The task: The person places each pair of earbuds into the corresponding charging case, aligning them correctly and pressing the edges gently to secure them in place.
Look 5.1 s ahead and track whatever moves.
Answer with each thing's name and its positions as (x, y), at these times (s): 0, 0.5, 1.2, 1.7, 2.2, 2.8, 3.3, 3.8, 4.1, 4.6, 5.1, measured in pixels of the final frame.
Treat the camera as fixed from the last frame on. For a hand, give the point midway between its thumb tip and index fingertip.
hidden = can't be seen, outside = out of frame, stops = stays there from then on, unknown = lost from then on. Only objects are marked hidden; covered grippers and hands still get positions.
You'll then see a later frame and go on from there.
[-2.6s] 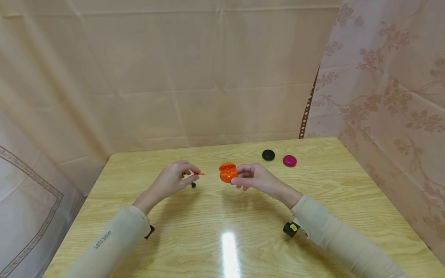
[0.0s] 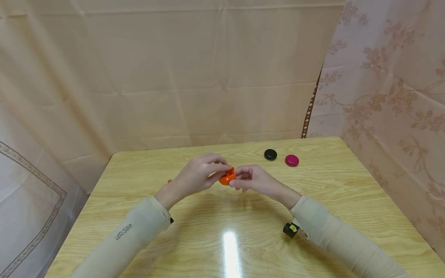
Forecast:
left hand: (229, 173) (230, 173) (229, 175) (228, 175) (228, 172) (205, 164) (185, 175) (175, 183) (175, 186) stops

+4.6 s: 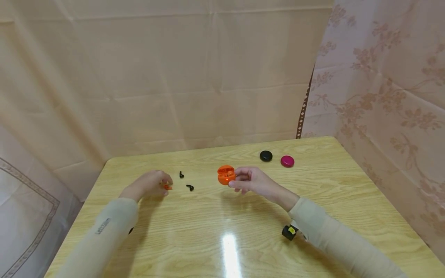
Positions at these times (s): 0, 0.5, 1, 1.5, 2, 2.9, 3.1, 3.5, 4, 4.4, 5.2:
orange earbud: (168, 187) (168, 188) (168, 189) (168, 189) (169, 189) (170, 187) (170, 188) (170, 188) (170, 189) (173, 187) (193, 183)
left hand: (171, 190) (170, 192) (169, 192) (169, 192) (169, 192) (170, 188) (170, 191) (170, 190) (171, 191) (176, 189) (193, 185)

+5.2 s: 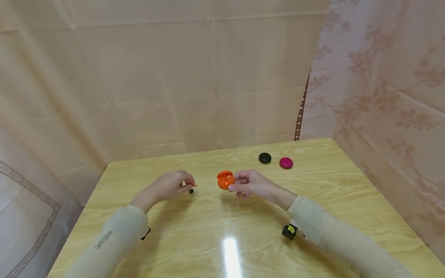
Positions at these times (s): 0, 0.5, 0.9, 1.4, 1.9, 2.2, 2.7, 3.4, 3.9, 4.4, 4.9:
orange earbud: (192, 185) (205, 181) (219, 177) (217, 173) (217, 174) (221, 174) (223, 174) hidden hidden hidden hidden
left hand: (193, 187) (207, 185) (218, 180) (220, 175) (219, 176) (220, 176) stops

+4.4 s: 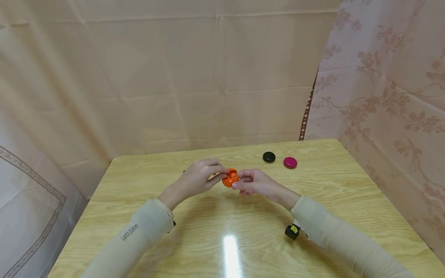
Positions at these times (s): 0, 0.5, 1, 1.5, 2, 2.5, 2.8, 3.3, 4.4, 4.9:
left hand: (227, 176) (228, 177) (228, 177) (228, 177) (228, 177) (228, 175) (222, 176) (225, 186) (227, 188) (230, 190)
right hand: (234, 182) (234, 183) (233, 182) (233, 183) (234, 183) (233, 182) (233, 181) (231, 181) (237, 172) (233, 176)

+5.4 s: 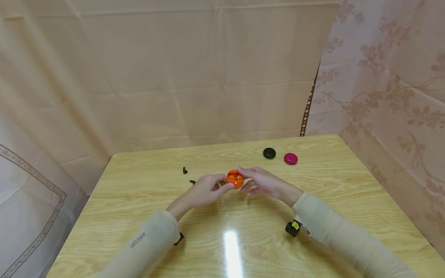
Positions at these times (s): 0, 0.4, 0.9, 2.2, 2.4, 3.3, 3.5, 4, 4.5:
orange charging case: (235, 179) (240, 179) (256, 175) (278, 165) (281, 164) (285, 169) stops
left hand: (233, 188) (238, 187) (254, 182) (276, 166) (279, 163) (281, 166) (282, 166) (282, 165) (272, 158)
right hand: (235, 173) (241, 173) (256, 169) (281, 163) (284, 163) (288, 167) (288, 167) (289, 166) (285, 152)

